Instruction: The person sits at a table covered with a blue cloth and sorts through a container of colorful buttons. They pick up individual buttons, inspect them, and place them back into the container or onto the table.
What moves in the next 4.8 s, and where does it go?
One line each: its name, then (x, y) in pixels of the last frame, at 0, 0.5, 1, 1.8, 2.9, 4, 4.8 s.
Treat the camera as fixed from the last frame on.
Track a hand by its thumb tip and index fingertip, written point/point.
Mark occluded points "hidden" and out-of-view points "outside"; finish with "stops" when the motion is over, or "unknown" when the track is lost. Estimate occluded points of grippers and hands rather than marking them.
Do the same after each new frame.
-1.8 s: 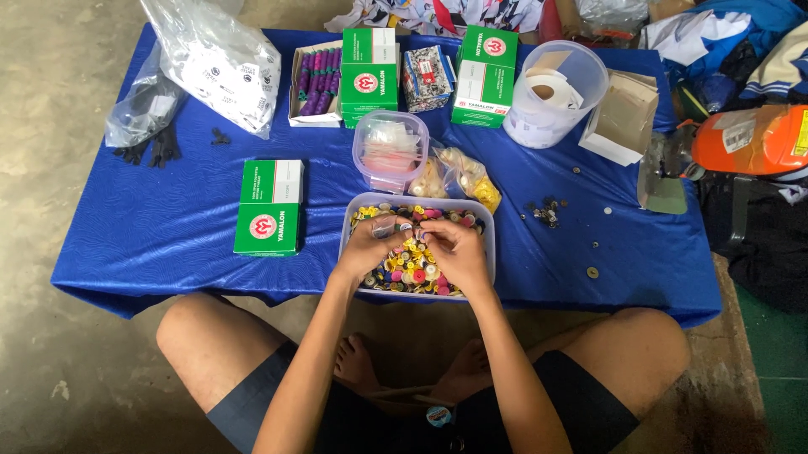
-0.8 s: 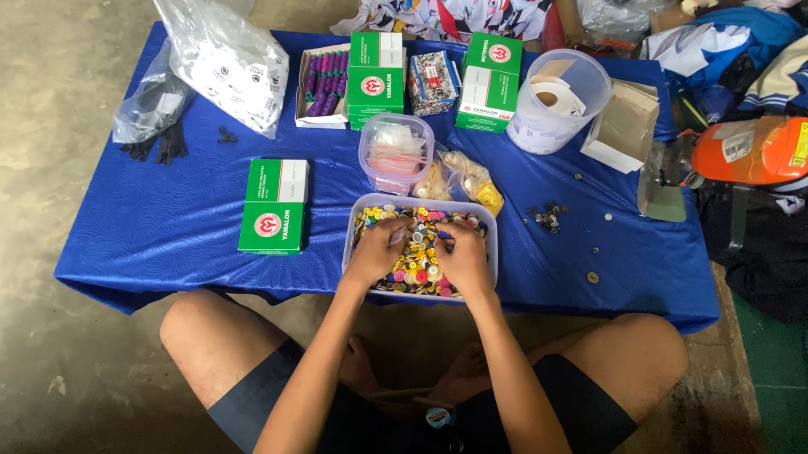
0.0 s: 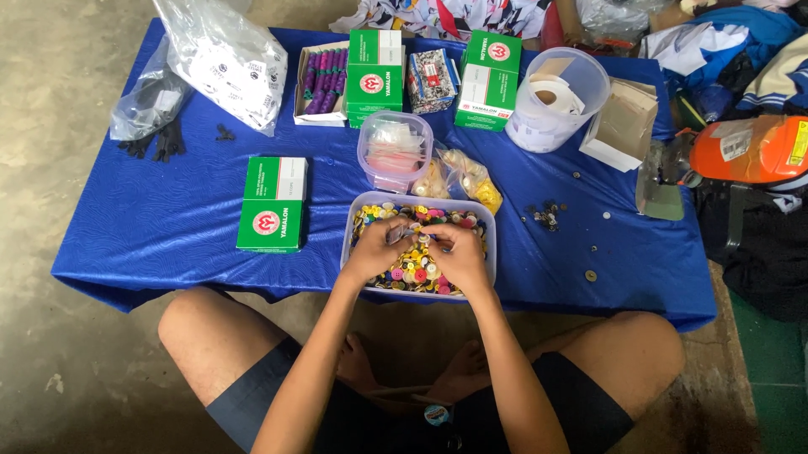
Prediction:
small blue button: hidden (419, 248) (429, 239) (423, 241) (431, 226) (410, 229) hidden
left hand: (416, 235)/(421, 224) (416, 237)/(421, 225) (416, 237)/(415, 224) (419, 242)/(417, 225) (432, 251)/(422, 238) (428, 254)/(416, 237) (416, 226)/(407, 229)

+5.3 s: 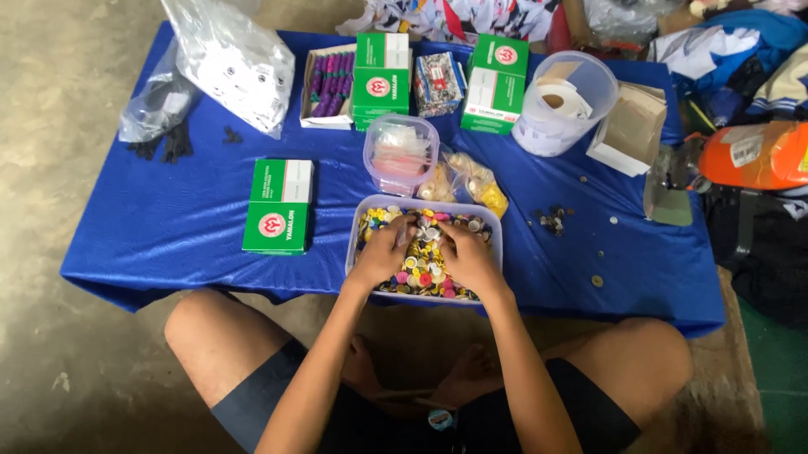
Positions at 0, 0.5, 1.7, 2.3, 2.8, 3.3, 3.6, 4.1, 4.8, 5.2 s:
left hand: (414, 230)/(418, 225) (430, 237)/(430, 231) (407, 231)/(419, 229) (410, 241)/(416, 238) (420, 246)/(424, 232) (421, 247)/(426, 232) (422, 245)/(428, 233) (410, 234)/(422, 222) (423, 248)/(425, 241) (424, 254)/(424, 243)
right hand: (441, 240)/(435, 222) (433, 242)/(430, 228) (414, 277)/(422, 240) (434, 250)/(430, 239) (436, 249)/(428, 238) (443, 245)/(432, 238) (433, 251)/(424, 241) (439, 244)/(439, 239) (435, 249)/(430, 243) (426, 255)/(424, 247)

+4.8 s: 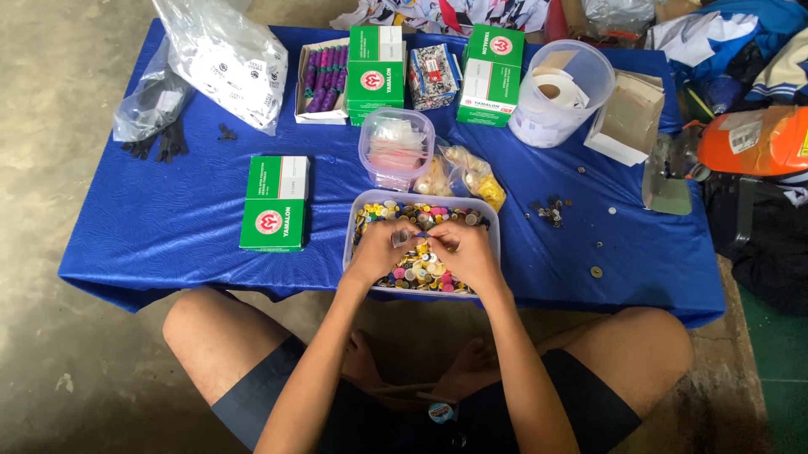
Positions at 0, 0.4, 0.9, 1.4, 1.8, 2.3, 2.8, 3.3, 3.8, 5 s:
small clear plastic bag: (400, 237) (401, 237) (404, 238) (401, 239) (399, 231) (395, 220) (418, 202) (420, 209) (422, 216) hidden
left hand: (420, 239)/(421, 232) (421, 245)/(421, 234) (429, 250)/(426, 230) (423, 244)/(424, 225) (416, 227)/(419, 218) (409, 211)/(415, 208) (425, 205)/(428, 206) (418, 222)/(416, 218) (419, 219)/(422, 220) (409, 229)/(412, 227)
right hand: (431, 240)/(427, 234) (422, 246)/(421, 238) (437, 230)/(433, 222) (415, 240)/(404, 229) (450, 237)/(448, 234) (436, 237)/(440, 225) (458, 227)/(454, 229) (444, 213)/(443, 208) (444, 223)/(445, 220) (453, 229)/(444, 231)

